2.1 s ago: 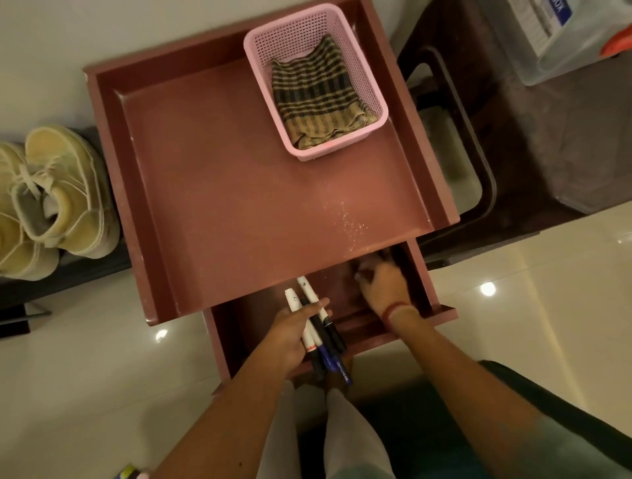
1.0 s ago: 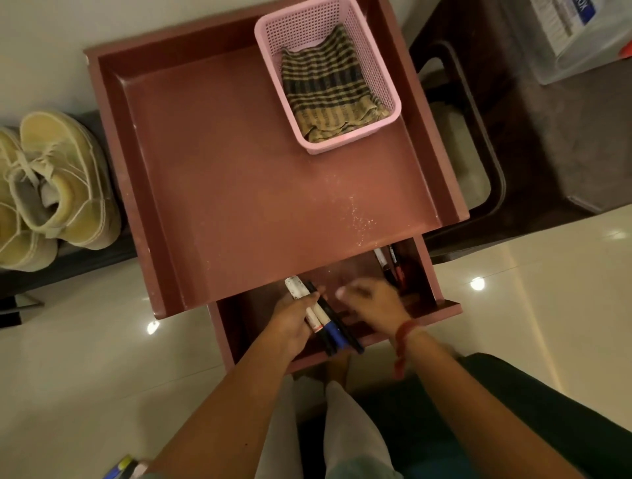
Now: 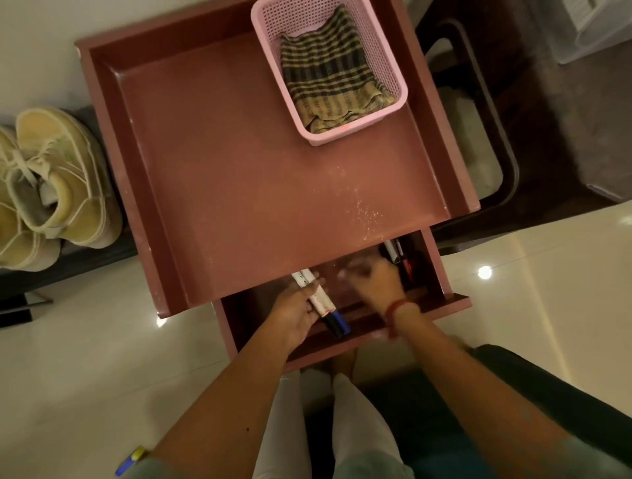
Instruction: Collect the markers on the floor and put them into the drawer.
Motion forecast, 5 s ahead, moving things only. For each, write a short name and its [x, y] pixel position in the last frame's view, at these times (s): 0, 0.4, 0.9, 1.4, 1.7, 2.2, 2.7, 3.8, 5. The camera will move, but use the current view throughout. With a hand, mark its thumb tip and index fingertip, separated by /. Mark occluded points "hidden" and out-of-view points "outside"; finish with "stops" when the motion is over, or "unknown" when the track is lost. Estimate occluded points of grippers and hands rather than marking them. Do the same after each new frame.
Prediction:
white marker with black cap and orange band: [319, 307] [317, 298] [321, 301] [367, 264] [368, 257] [365, 279] hidden hidden hidden
white marker with blue cap: [326, 301] [371, 264] [374, 253] [374, 253] [374, 253] [374, 253] hidden hidden hidden
left hand: [319, 284]/[322, 275] [319, 278]/[324, 271] [314, 282]/[319, 276] [329, 272]/[326, 270] [303, 279]/[306, 277] [147, 403]/[161, 391] outside outside outside
right hand: [341, 274]/[348, 268] [368, 270]/[373, 266] [350, 268]/[359, 266] [361, 272]/[370, 265] [366, 268]/[381, 259] [351, 323]/[347, 324] outside outside outside

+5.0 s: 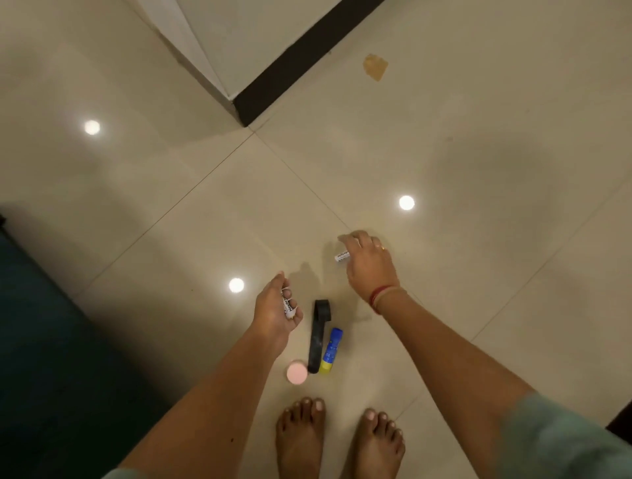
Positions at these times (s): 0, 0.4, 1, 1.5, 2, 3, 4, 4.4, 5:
small white battery: [288, 306] [267, 321] [243, 347] hidden hidden hidden hidden hidden hidden
small white battery: [343, 257] [291, 288] hidden hidden hidden hidden hidden hidden hidden
black strap: [318, 336] [318, 336] [315, 334] [255, 382] [231, 391] [222, 398] hidden hidden hidden
blue and yellow glue stick: [332, 349] [332, 349] [332, 349] [324, 344] [317, 339] [212, 381] hidden hidden hidden
left hand: [285, 274]/[290, 286] [257, 278]/[271, 297] [241, 302]/[250, 320] [268, 321]/[283, 345] [235, 342]/[236, 356] [233, 358]/[223, 371] unknown
right hand: [356, 256]/[343, 238] [294, 294]/[297, 293] [319, 302]/[325, 295] [270, 326]/[257, 341] [309, 343]/[322, 334] [291, 367]/[295, 355] unknown

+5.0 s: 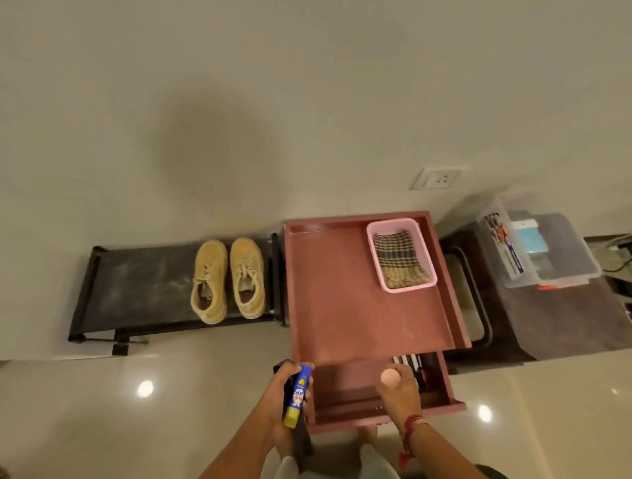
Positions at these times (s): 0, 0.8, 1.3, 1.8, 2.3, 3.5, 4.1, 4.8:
small white battery: hidden hidden hidden hidden [359, 386] [357, 389] [346, 381] [347, 379]
small white battery: hidden hidden hidden hidden hidden [349, 380] [365, 372] hidden
black strap: [295, 420] [372, 397] [364, 391] [365, 385] [363, 386] [372, 369] [372, 366] hidden
blue and yellow glue stick: [298, 395] [373, 383] [371, 381] [389, 368] [386, 362] [387, 363] [387, 363] hidden
small round pink container: [390, 377] [398, 368] [397, 363] stops
left hand: [302, 371]/[317, 374] [371, 374]/[373, 378] [369, 373]/[369, 373] [371, 363]/[370, 365] [362, 372]/[367, 368] [357, 383]/[357, 379] [351, 382]/[352, 378] [345, 372]/[353, 370]
right hand: [378, 390]/[384, 374] [395, 377]/[398, 362] [389, 367]/[395, 362] [386, 377]/[388, 373] [381, 368]/[387, 368] [372, 379]/[372, 374] [366, 375]/[368, 376] [373, 366]/[378, 367]

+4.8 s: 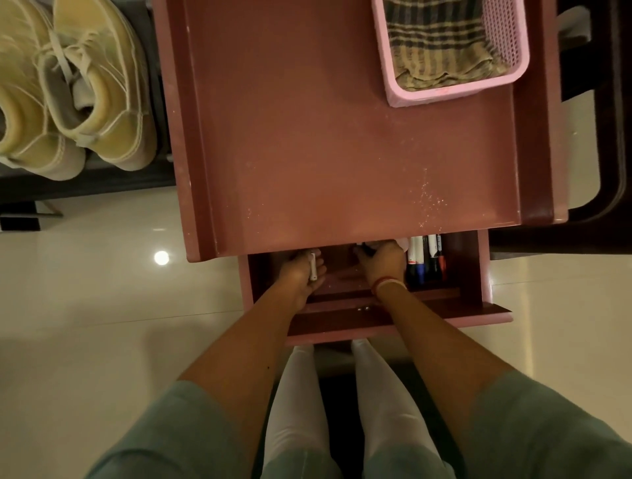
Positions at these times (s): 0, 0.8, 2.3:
small white battery: [313, 267] [347, 250] hidden
reddish-brown drawer: [369, 288] [369, 288] [364, 257]
left hand: [312, 256]/[323, 254] [314, 255]/[315, 255] [237, 285]/[272, 274]
right hand: [359, 249]/[368, 249] [353, 251]/[355, 233] [476, 257]/[429, 257]

